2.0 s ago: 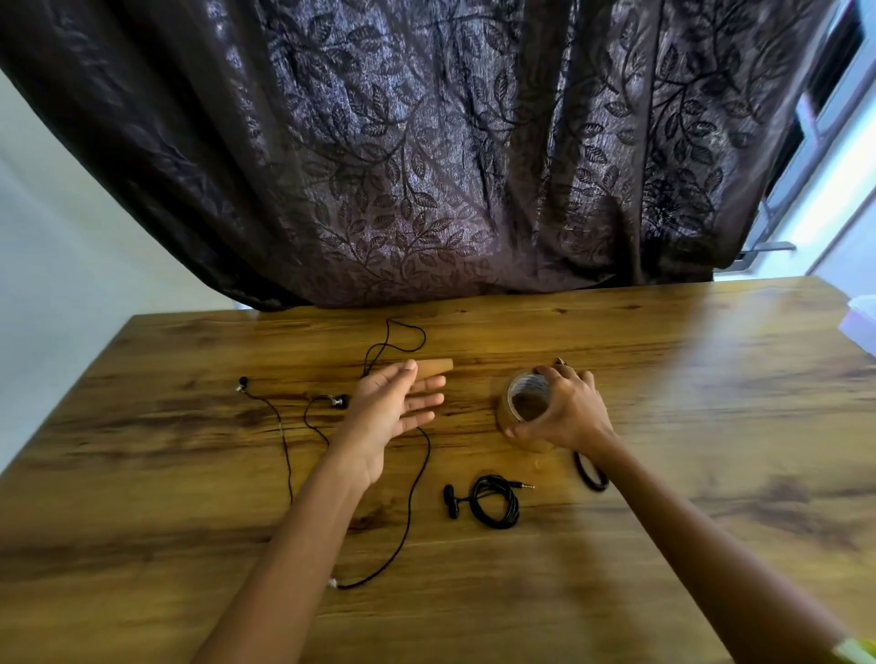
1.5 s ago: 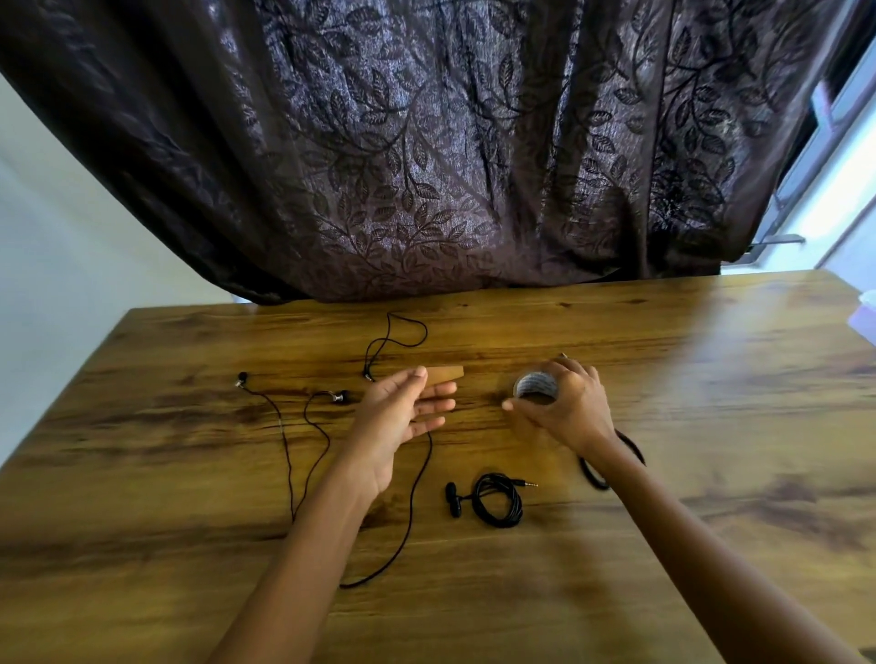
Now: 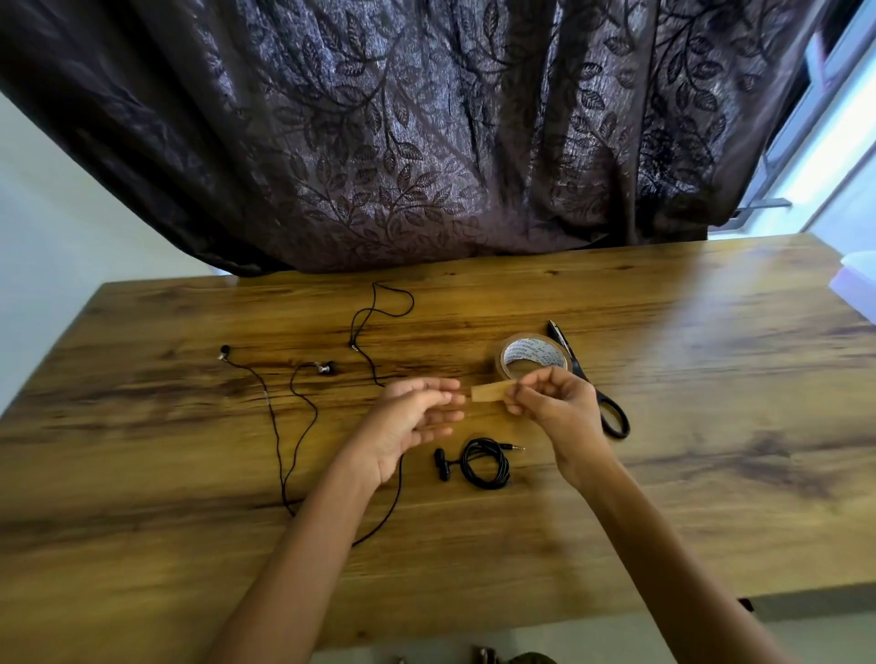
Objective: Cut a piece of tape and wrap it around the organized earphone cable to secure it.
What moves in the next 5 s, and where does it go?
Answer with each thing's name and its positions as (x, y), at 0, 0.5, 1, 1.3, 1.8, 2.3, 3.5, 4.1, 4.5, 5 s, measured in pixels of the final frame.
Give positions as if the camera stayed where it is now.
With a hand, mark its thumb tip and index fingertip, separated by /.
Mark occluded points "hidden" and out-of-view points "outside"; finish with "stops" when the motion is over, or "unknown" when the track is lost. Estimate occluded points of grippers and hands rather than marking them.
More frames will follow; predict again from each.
strip of brown tape: (493, 392) (505, 410) (507, 417) (504, 383) (519, 368) (541, 335) (516, 248) (468, 263) stops
coiled black cable: (482, 463) (486, 464) (489, 473) (485, 474) (477, 457) (477, 429) (461, 330) (446, 319) (449, 324) (441, 326)
left hand: (452, 398)/(465, 386) (481, 446)/(463, 436) (465, 492)/(470, 479) (461, 498)/(463, 481) (470, 438)/(466, 418) (475, 409)/(475, 401) (459, 305)/(466, 306) (458, 277)/(472, 275) (468, 275)/(482, 277) (456, 277)/(473, 280)
right hand: (508, 393)/(514, 386) (518, 415)/(523, 422) (520, 422)/(520, 429) (515, 394)/(498, 427) (518, 384)/(470, 446) (532, 354)/(479, 410) (525, 273)/(494, 293) (471, 281)/(485, 301) (474, 286)/(489, 308) (458, 309)/(473, 308)

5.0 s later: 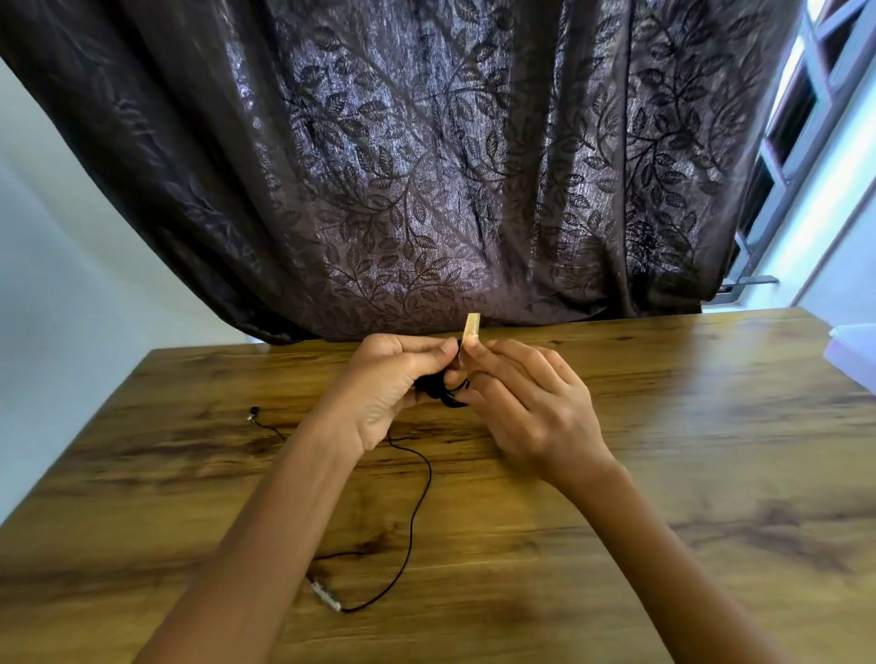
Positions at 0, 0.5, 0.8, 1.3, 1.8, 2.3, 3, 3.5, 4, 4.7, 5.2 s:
strip of brown tape: (471, 333) (467, 347) (473, 353) (469, 333) (475, 329) (476, 326) (473, 333) (479, 328) (474, 329) (489, 323) (481, 331)
coiled black cable: (446, 387) (458, 388) (468, 389) (470, 378) (470, 367) (475, 365) (473, 372) (477, 370) stops
left hand: (460, 348)/(474, 351) (461, 354)/(474, 357) (467, 360)/(479, 360) (460, 347)/(473, 350) (465, 338)/(467, 328) (466, 335)/(468, 336) (462, 338)/(467, 339) (476, 340)/(466, 337) (463, 340)/(467, 339) (481, 336)/(483, 335) (471, 342)/(472, 339)
right hand: (462, 374)/(475, 374) (475, 390)/(480, 338) (496, 398)/(478, 347) (486, 340)/(500, 334) (470, 357)/(495, 329) (479, 345)/(498, 319) (471, 353)/(488, 343) (495, 349)/(487, 349) (479, 358)/(500, 329) (486, 344)/(510, 336) (486, 362)/(507, 320)

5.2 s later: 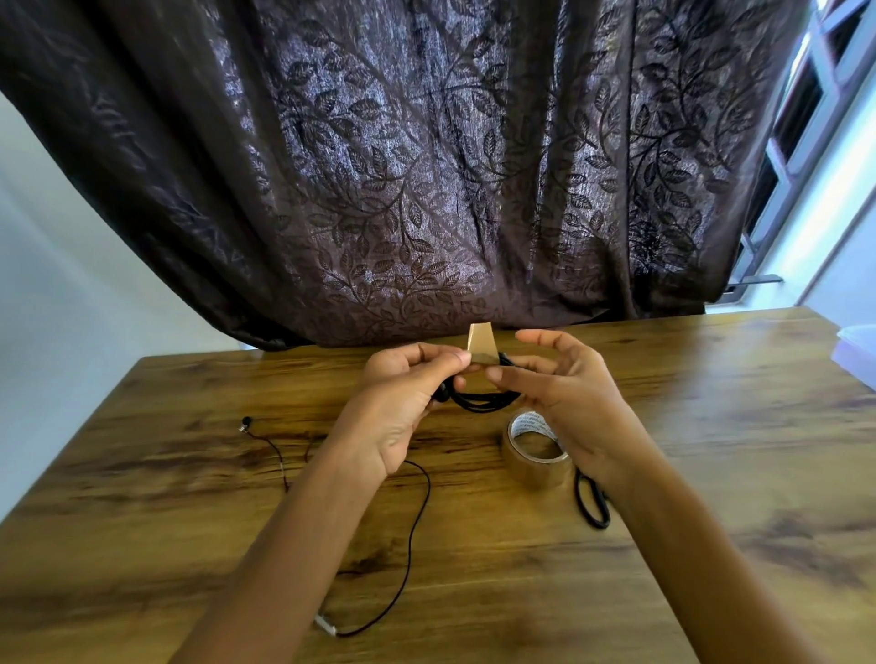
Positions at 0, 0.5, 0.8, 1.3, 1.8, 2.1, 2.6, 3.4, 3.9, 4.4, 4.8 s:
strip of brown tape: (482, 344) (482, 346) (485, 343) (484, 356) (489, 372) (485, 377) (485, 373) (482, 393) (503, 474) (517, 519) (519, 519)
coiled black cable: (483, 386) (485, 386) (485, 382) (482, 380) (482, 393) (478, 400) (482, 399) (484, 418) (505, 488) (524, 527) (524, 527)
left hand: (471, 355)/(472, 353) (473, 355)/(470, 352) (473, 349)/(465, 341) (475, 355)/(473, 330) (467, 357)/(480, 349) (465, 368)/(478, 366) (472, 370)/(480, 363) (482, 396)/(481, 388) (500, 472)/(499, 466) (507, 516)/(506, 512) (508, 518)/(503, 508)
right hand: (488, 378)/(509, 330) (502, 375)/(503, 335) (499, 370)/(479, 322) (494, 366)/(476, 335) (495, 389)/(479, 381) (507, 388)/(478, 379) (483, 391)/(480, 353) (486, 398)/(480, 390) (510, 477)/(510, 471) (531, 519)/(540, 523) (533, 517)/(539, 521)

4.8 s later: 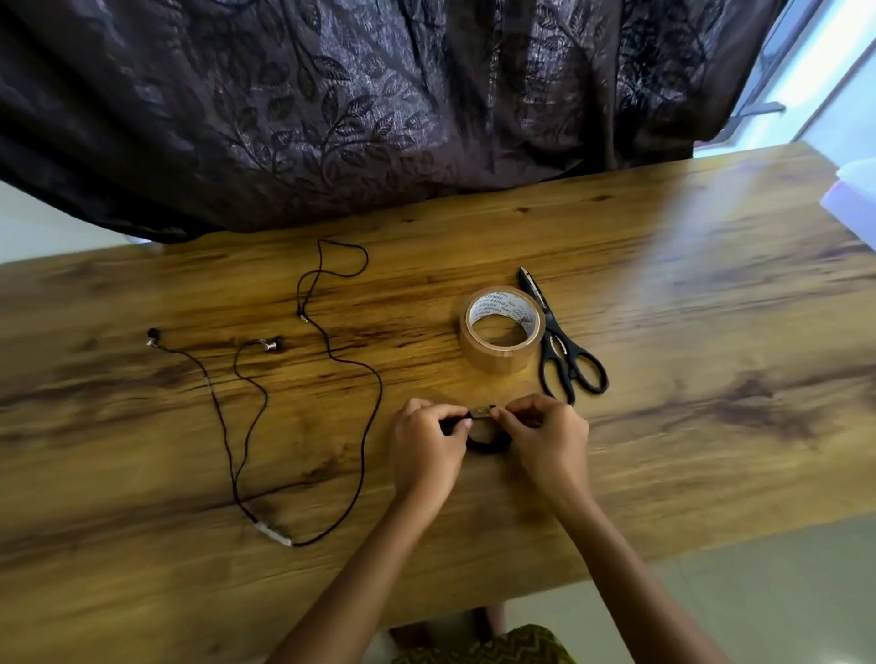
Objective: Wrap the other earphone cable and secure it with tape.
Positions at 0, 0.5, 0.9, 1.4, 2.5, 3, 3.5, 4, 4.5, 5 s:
coiled black cable: (483, 433) (454, 451) stops
black earphones with silver remote: (297, 431) (297, 431) (297, 431) (289, 446) (248, 403) (227, 406) (201, 336) (172, 253) (126, 226) (113, 226)
left hand: (468, 411)/(463, 401) (381, 380)/(387, 377) (276, 401)/(287, 393) (249, 393)/(258, 388) (239, 288)/(240, 264) (258, 268)/(278, 272) (202, 212)/(214, 191) (278, 242)/(310, 236) (190, 202)/(242, 189) (183, 216)/(201, 166)
right hand: (495, 407)/(501, 411) (423, 382)/(422, 386) (326, 358)/(346, 337) (351, 395)/(357, 399) (295, 294)/(281, 290) (307, 249)/(288, 249) (301, 377)/(293, 344) (281, 188)/(263, 198) (322, 197)/(294, 202) (324, 339)/(289, 310)

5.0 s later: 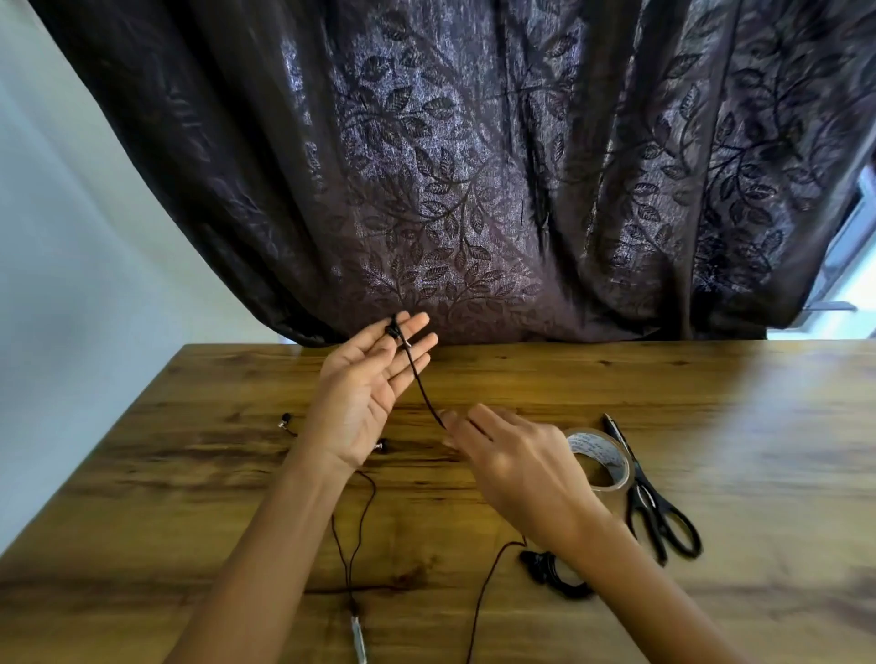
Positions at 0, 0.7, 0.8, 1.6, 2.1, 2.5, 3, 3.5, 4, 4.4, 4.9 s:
black earphones with silver remote: (407, 353) (457, 360) (451, 351) (417, 336) (433, 351) (440, 345) (416, 313) (409, 335) (464, 370) (428, 353) (379, 331)
left hand: (395, 343)/(416, 314) (451, 322)/(491, 331) (448, 315)/(486, 324) (406, 314)/(427, 291) (432, 334)/(457, 317) (440, 319)/(480, 319) (400, 295)/(440, 285) (404, 319)/(428, 293) (456, 347)/(502, 346) (411, 330)/(469, 328) (354, 310)/(398, 293)
right hand: (462, 447)/(444, 419) (465, 283)/(462, 284) (470, 276)/(466, 281) (453, 423)/(446, 403) (458, 333)/(459, 324) (447, 291)/(452, 288) (458, 352)/(449, 354) (467, 412)/(451, 403) (471, 311)/(481, 300) (468, 318)/(474, 319) (443, 420)/(426, 404)

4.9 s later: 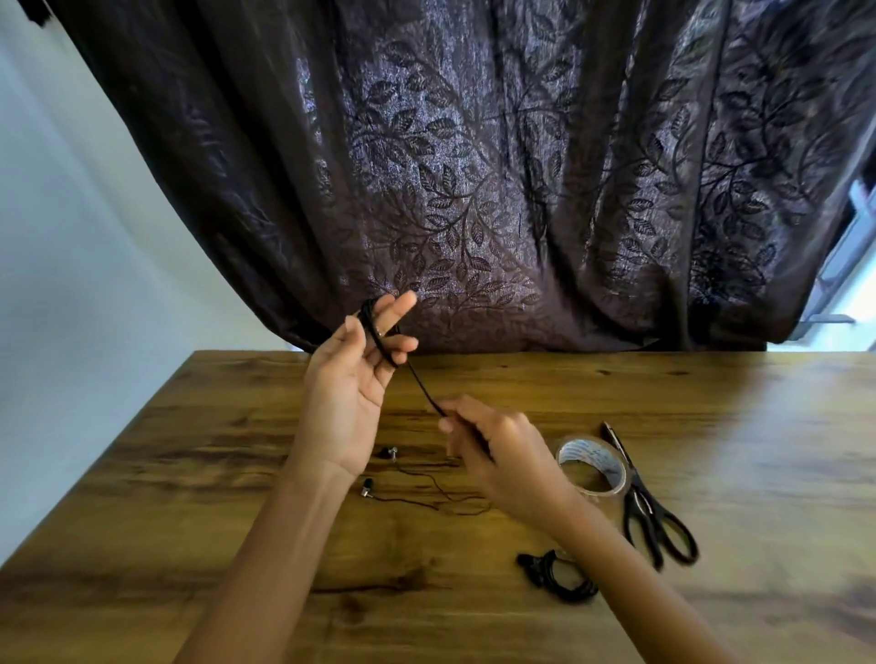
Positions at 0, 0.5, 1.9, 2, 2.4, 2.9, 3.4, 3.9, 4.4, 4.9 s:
black earphones with silver remote: (382, 334) (409, 345) (395, 324) (385, 323) (411, 338) (450, 366) (426, 347) (403, 328) (443, 375) (476, 395)
left hand: (359, 314)/(399, 298) (404, 329)/(425, 307) (375, 303)/(418, 286) (363, 299)/(402, 283) (410, 320)/(430, 300) (447, 329)/(492, 357) (399, 309)/(454, 312) (406, 314)/(417, 290) (461, 420)/(473, 350) (466, 363)/(509, 383)
right hand: (442, 419)/(426, 405) (441, 382)/(430, 372) (434, 407)/(432, 391) (438, 419)/(436, 405) (464, 382)/(434, 381) (471, 310)/(467, 304) (480, 351)/(476, 349) (462, 422)/(447, 397) (467, 366)/(457, 363) (485, 340)/(485, 331)

